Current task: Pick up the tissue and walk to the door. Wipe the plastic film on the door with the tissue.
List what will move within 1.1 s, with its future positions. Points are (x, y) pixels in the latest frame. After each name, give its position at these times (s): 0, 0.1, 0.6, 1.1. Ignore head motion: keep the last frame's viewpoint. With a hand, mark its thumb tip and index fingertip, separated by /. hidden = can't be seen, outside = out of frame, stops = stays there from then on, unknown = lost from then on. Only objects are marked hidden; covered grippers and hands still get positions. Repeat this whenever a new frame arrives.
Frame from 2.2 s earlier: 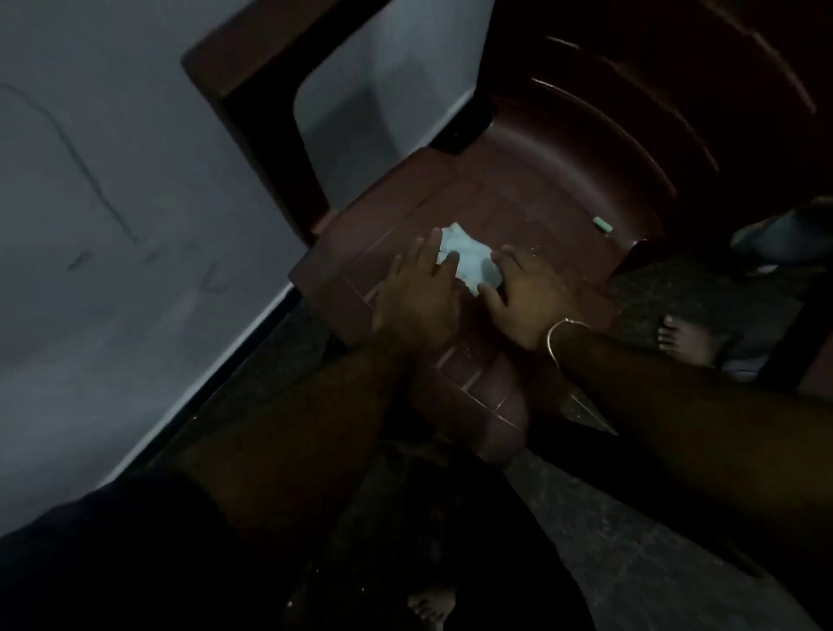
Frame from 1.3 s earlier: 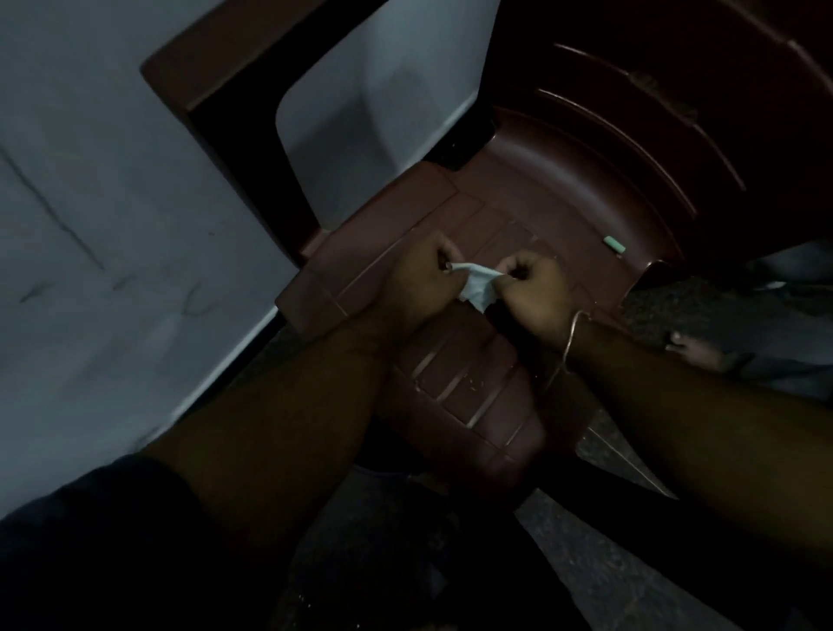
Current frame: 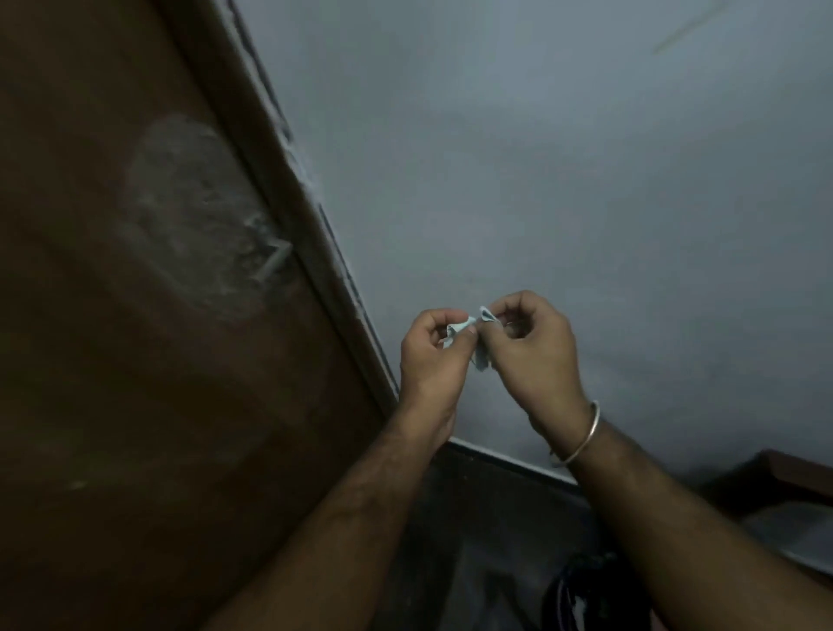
light blue tissue: (474, 330) (426, 321) (285, 303) (198, 251)
left hand: (476, 328)/(466, 319) (424, 317)/(418, 308) (266, 297)/(252, 285) (177, 229)/(177, 229)
right hand: (484, 325)/(487, 317) (432, 312)/(430, 307) (291, 290)/(307, 270) (187, 245)/(197, 235)

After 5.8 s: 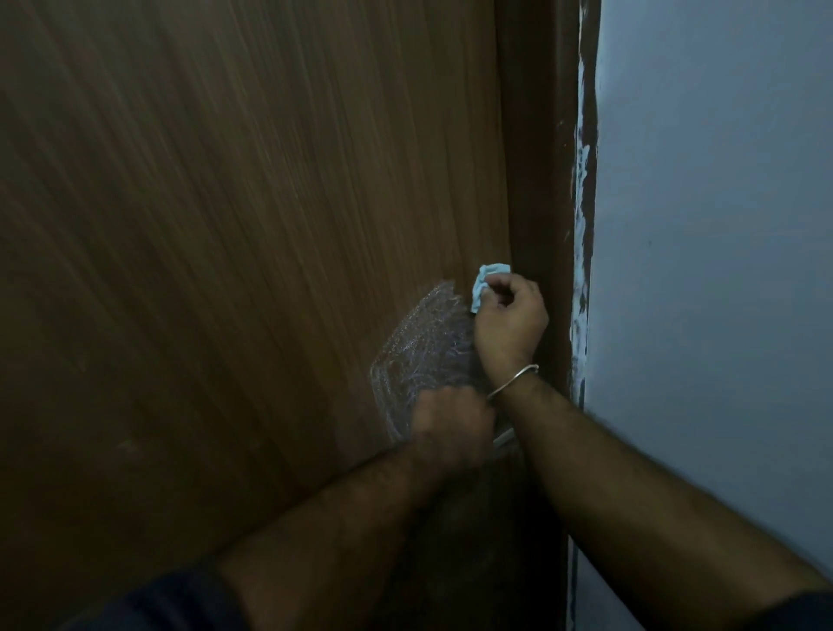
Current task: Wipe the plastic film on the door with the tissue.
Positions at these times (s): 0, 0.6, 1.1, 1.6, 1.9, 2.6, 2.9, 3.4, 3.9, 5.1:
light blue tissue: (488, 282) (487, 292) (492, 294) (489, 297) (477, 278) (498, 289) (465, 282) (433, 279) (456, 282) (413, 322)
left hand: (490, 420)/(465, 424) (499, 426)/(485, 416) (489, 420)/(473, 417) (448, 296)/(453, 274) (412, 263)/(435, 231) (412, 269)/(438, 232) (412, 267)/(437, 231) (417, 267)/(437, 233) (415, 271)/(441, 236) (373, 307)/(400, 277)
right hand: (486, 290)/(487, 276) (490, 298)/(491, 285) (492, 297)/(492, 281) (487, 303)/(486, 287) (477, 292)/(475, 280) (488, 298)/(492, 284) (468, 300)/(464, 287) (441, 299)/(432, 289) (462, 289)/(462, 269) (414, 326)/(413, 315)

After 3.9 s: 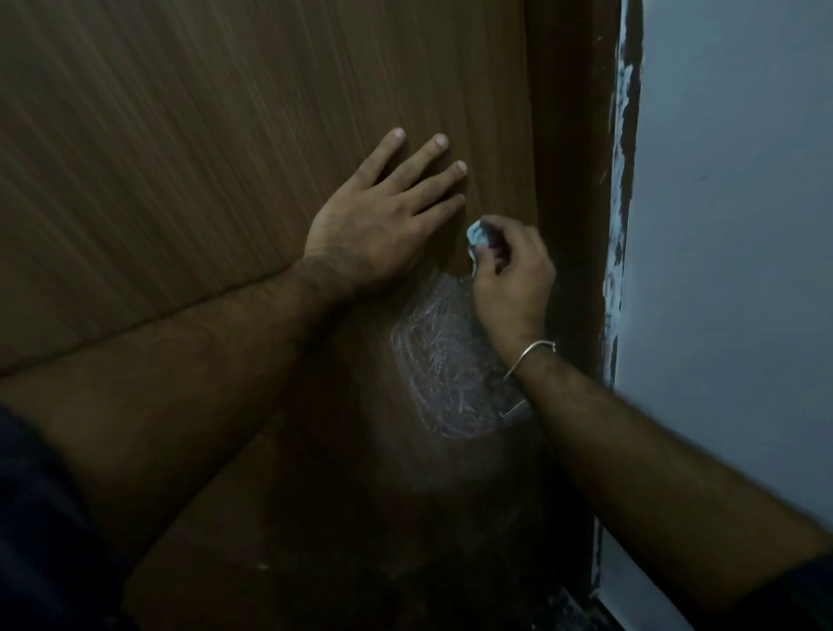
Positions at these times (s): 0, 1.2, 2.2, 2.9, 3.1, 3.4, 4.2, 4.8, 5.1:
light blue tissue: (478, 239) (434, 285) (391, 332) (409, 362) (431, 354) (435, 348) (443, 306) (464, 267) (471, 273)
left hand: (433, 229)/(460, 188) (391, 271)/(417, 237) (384, 279)/(419, 242) (390, 276)/(417, 243) (390, 278)/(418, 243) stops
right hand: (485, 247)/(484, 225) (434, 290)/(433, 277) (397, 340)/(391, 331) (411, 370)/(406, 360) (430, 360)/(427, 350) (435, 354)/(432, 345) (444, 316)/(441, 302) (468, 280)/(463, 265) (479, 281)/(475, 265)

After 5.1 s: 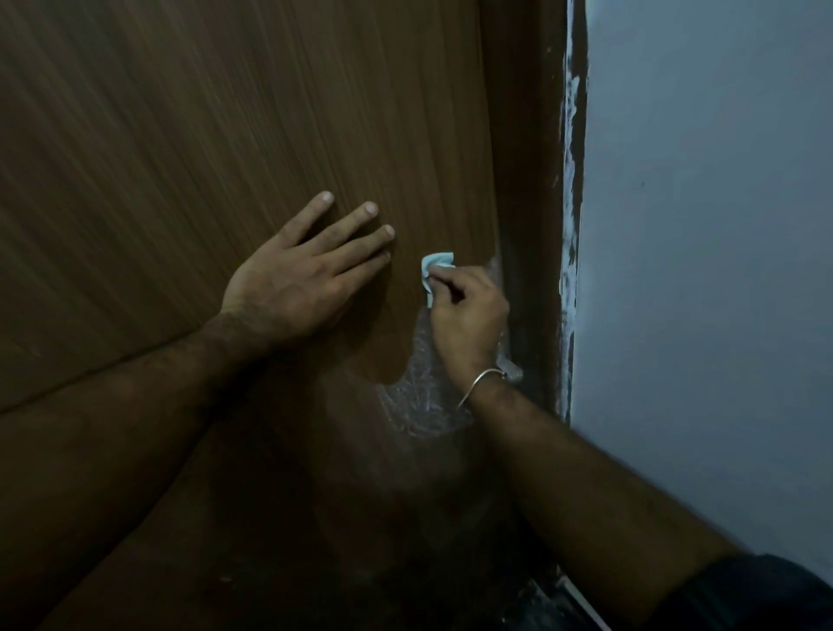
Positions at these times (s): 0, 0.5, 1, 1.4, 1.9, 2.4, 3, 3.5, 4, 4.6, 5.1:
light blue tissue: (435, 272) (479, 248) (492, 251) (496, 279) (454, 259) (420, 319) (375, 387) (375, 395) (379, 410) (420, 431) (373, 414)
left hand: (350, 281)/(381, 241) (347, 289)/(383, 244) (355, 282)/(382, 242) (350, 287)/(383, 243) (357, 280)/(383, 240) (354, 288)/(389, 248) (356, 276)/(381, 244) (355, 280)/(383, 245) (349, 337)/(387, 300) (353, 383)/(394, 347) (349, 388)/(391, 349)
right hand: (442, 279)/(438, 264) (477, 275)/(482, 249) (471, 285)/(492, 251) (474, 306)/(495, 272) (463, 275)/(454, 261) (427, 327)/(418, 318) (385, 396)/(375, 389) (384, 405)/(375, 394) (384, 418)/(380, 407) (427, 432)/(425, 421) (376, 419)/(374, 409)

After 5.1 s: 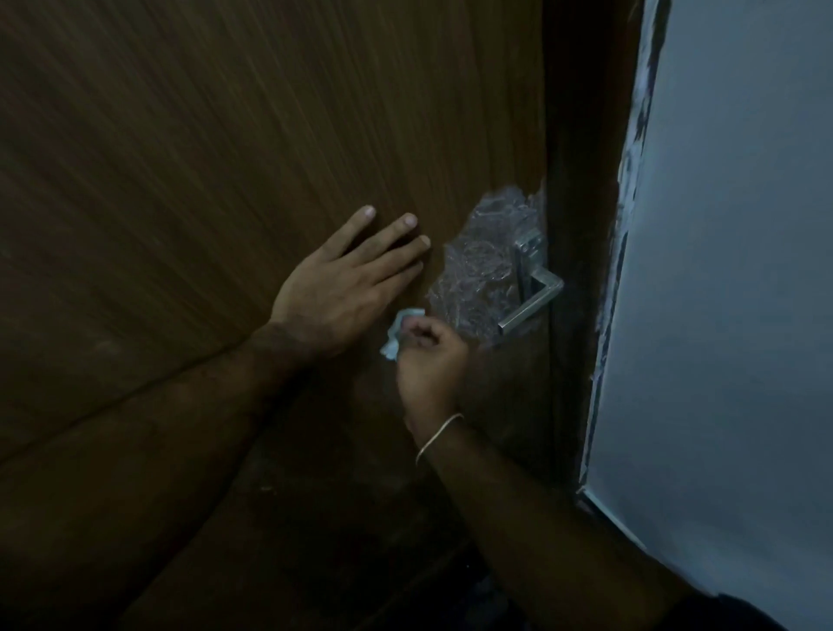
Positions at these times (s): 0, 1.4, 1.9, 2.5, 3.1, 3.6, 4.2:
light blue tissue: (400, 330) (457, 339) (480, 355) (485, 345) (500, 365) (493, 382) (491, 355)
left hand: (373, 300)/(417, 256) (413, 308)/(425, 281) (466, 342)/(458, 319) (464, 332)/(450, 317) (430, 321)/(438, 304) (473, 318)/(456, 305) (494, 368)/(495, 335)
right hand: (403, 336)/(400, 325) (462, 344)/(462, 329) (504, 350)/(481, 340) (503, 343)/(500, 330) (545, 343)/(549, 359) (493, 363)/(495, 338) (497, 359)/(490, 327)

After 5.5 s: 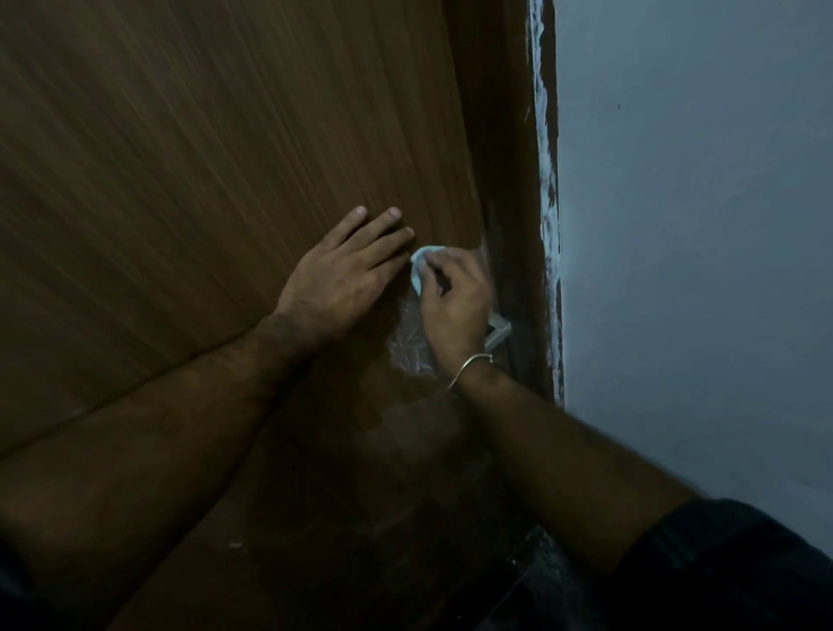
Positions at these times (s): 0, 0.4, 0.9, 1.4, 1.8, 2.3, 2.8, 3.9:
light blue tissue: (423, 265) (452, 276) (479, 255) (467, 243) (428, 264) (404, 283) (407, 275) (385, 359)
left hand: (377, 276)/(399, 245) (375, 279)/(399, 246) (378, 280)/(397, 248) (375, 282)/(395, 250) (371, 285)/(393, 252) (353, 293)/(376, 263) (331, 324)/(362, 285) (333, 323)/(358, 292)
right hand: (428, 266)/(426, 255) (460, 275)/(458, 259) (455, 274)/(478, 246) (447, 270)/(459, 236) (424, 276)/(423, 262) (414, 293)/(405, 282) (414, 282)/(409, 268) (386, 369)/(384, 354)

